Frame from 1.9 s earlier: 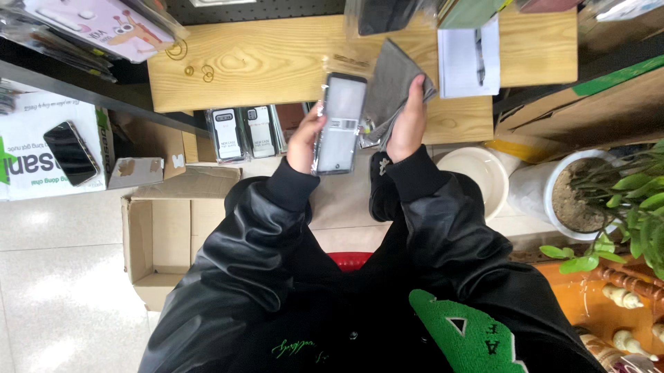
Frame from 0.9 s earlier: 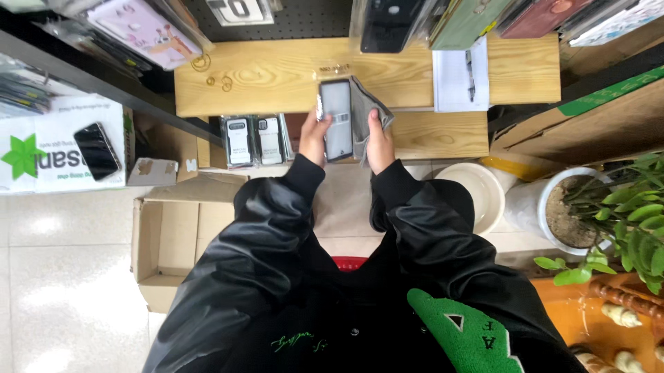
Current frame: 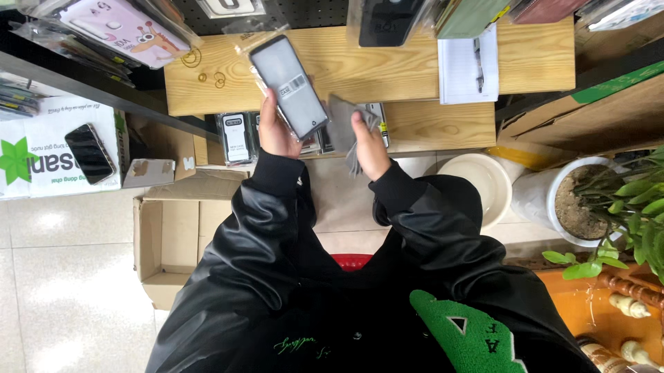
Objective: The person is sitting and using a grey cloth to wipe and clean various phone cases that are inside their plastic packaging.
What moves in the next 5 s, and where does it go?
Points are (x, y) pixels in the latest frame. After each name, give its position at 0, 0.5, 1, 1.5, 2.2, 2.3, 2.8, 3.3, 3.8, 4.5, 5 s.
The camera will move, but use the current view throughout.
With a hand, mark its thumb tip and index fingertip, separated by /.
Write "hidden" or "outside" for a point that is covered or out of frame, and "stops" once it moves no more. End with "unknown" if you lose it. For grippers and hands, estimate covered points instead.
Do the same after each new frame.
grey cloth: (347, 124) (374, 104) (384, 90) (328, 131) (389, 110) (386, 109) (406, 95) (413, 96) (418, 95) (432, 97) (432, 96)
packaged sunflower LOVE phone case: (288, 86) (341, 110) (337, 118) (328, 98) (310, 77) stops
left hand: (274, 87)/(281, 70) (325, 108)/(328, 92) (337, 111)/(335, 91) (327, 111)/(323, 91) (298, 91)/(294, 62) (307, 91)/(296, 62) (307, 111)/(316, 79) (317, 116)/(316, 80) (375, 136)/(356, 142) (354, 141)/(353, 147) (365, 144)/(362, 153)
right hand: (354, 105)/(350, 112) (377, 110)/(379, 95) (389, 102)/(383, 81) (321, 162)/(311, 139) (418, 93)/(409, 91) (416, 92)/(414, 97) (451, 81)/(438, 70) (458, 81)/(443, 69) (464, 81)/(452, 70) (479, 85)/(463, 72) (479, 82)/(465, 71)

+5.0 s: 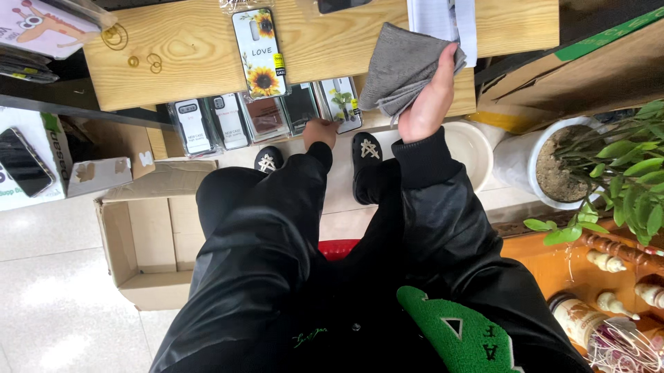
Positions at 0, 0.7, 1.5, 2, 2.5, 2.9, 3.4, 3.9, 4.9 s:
grey cloth: (404, 68) (417, 66) (401, 67) (375, 76) (320, 99) (304, 124) (333, 131) (320, 88) (287, 146)
packaged green plant print phone case: (341, 103) (362, 140) (237, 82) (290, 111) (308, 112) (285, 95) (253, 82) (306, 133) (234, 85)
left hand: (338, 122)/(336, 133) (345, 149)/(344, 145) (246, 101)/(235, 54) (294, 119)/(292, 72) (290, 109)/(316, 96) (261, 94)/(297, 87) (237, 77)/(247, 50) (307, 108)/(317, 77) (227, 78)/(238, 46)
right hand: (455, 50)/(439, 36) (466, 30)/(444, 30) (445, 54)/(427, 38) (407, 70)/(397, 58) (295, 150)/(287, 94) (281, 166)/(271, 125) (352, 118)/(363, 119) (304, 133)/(296, 74) (278, 192)/(256, 161)

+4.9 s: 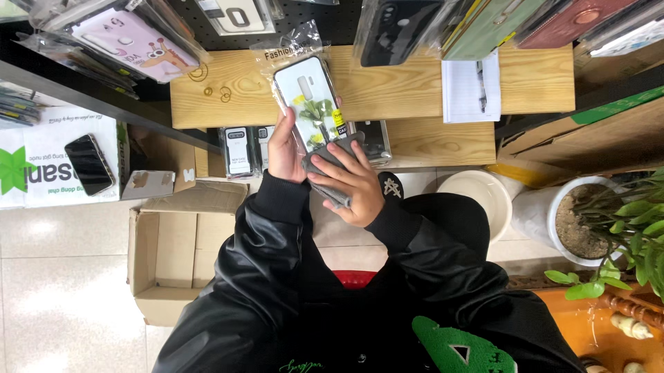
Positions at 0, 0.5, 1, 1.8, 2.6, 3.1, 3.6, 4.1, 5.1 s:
grey cloth: (334, 166) (395, 142) (389, 131) (373, 177) (357, 154) (406, 123) (349, 163) (397, 130) (373, 136)
packaged green plant print phone case: (312, 109) (312, 111) (360, 147) (320, 118) (344, 141) (354, 148) (330, 127) (348, 141) (357, 167)
left hand: (292, 107)/(304, 84) (289, 107)/(287, 87) (350, 133)/(360, 113) (310, 115)/(316, 102) (334, 128)/(344, 107) (340, 135)/(345, 115) (310, 118)/(324, 112) (334, 128)/(344, 106) (345, 144)/(369, 132)
right hand: (322, 205)/(306, 176) (431, 124)/(411, 117) (393, 154)/(384, 118) (398, 180)/(351, 159) (367, 197)/(347, 160) (426, 134)/(415, 117) (358, 197)/(341, 164) (410, 131)/(408, 116) (360, 168)/(357, 129)

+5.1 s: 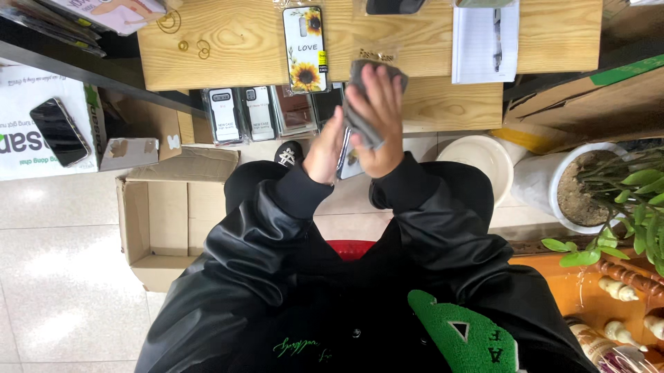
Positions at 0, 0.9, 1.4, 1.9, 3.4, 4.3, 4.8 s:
grey cloth: (371, 98) (314, 160) (358, 103) (366, 112) (377, 97) (360, 114) (395, 89)
packaged green plant print phone case: (353, 135) (308, 93) (342, 123) (319, 94) (351, 132) (353, 125) (354, 121)
left hand: (340, 108)/(366, 93) (277, 75)/(315, 62) (343, 97)/(346, 71) (307, 72)/(309, 50) (359, 125)/(360, 75) (363, 123)/(365, 128) (358, 114)/(359, 77)
right hand: (356, 136)/(353, 90) (320, 191)/(303, 152) (354, 130)/(356, 88) (381, 127)/(344, 83) (386, 123)/(369, 80) (336, 158)/(325, 112) (416, 83)/(413, 80)

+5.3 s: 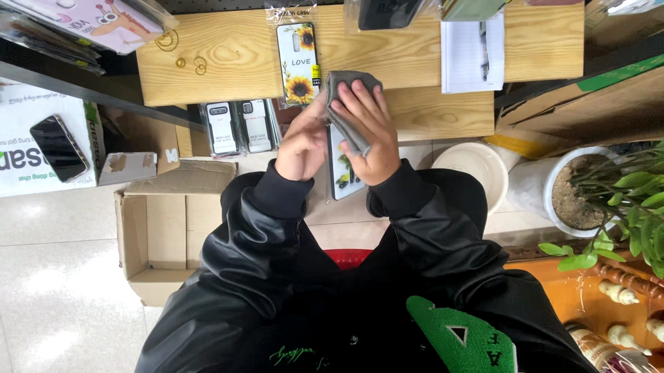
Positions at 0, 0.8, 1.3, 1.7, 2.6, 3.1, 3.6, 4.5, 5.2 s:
grey cloth: (351, 107) (373, 90) (342, 116) (370, 93) (346, 122) (347, 108) (384, 99) (367, 105) (355, 118)
packaged green plant print phone case: (344, 157) (352, 150) (352, 153) (352, 155) (342, 181) (341, 167) (337, 157) (341, 160) (301, 109)
left hand: (323, 143)/(334, 83) (353, 143)/(350, 91) (351, 140)/(357, 127) (340, 152)/(357, 100) (336, 156)/(349, 133) (336, 149)/(347, 111) (328, 151)/(332, 88) (324, 143)/(327, 86) (270, 93)/(227, 54)
right hand: (340, 145)/(331, 102) (374, 104)/(366, 72) (333, 150)/(328, 111) (371, 108)/(359, 83) (323, 173)/(305, 138) (354, 140)/(333, 122) (406, 97)/(382, 88) (375, 118)/(353, 95) (335, 123)/(334, 110)

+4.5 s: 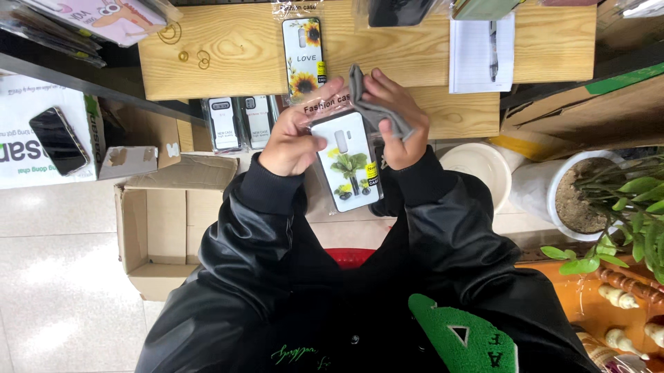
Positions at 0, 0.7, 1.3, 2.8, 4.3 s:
grey cloth: (376, 106) (362, 118) (353, 116) (334, 133) (378, 99)
packaged green plant print phone case: (348, 161) (308, 108) (297, 88) (328, 100) (341, 108)
left hand: (330, 143)/(335, 85) (276, 91)/(233, 50) (282, 90)/(279, 66) (296, 120)/(316, 74) (328, 142)/(325, 85)
right hand: (383, 120)/(362, 95) (342, 122)/(341, 109) (365, 128)/(343, 106) (333, 162)/(319, 118) (379, 119)/(373, 75)

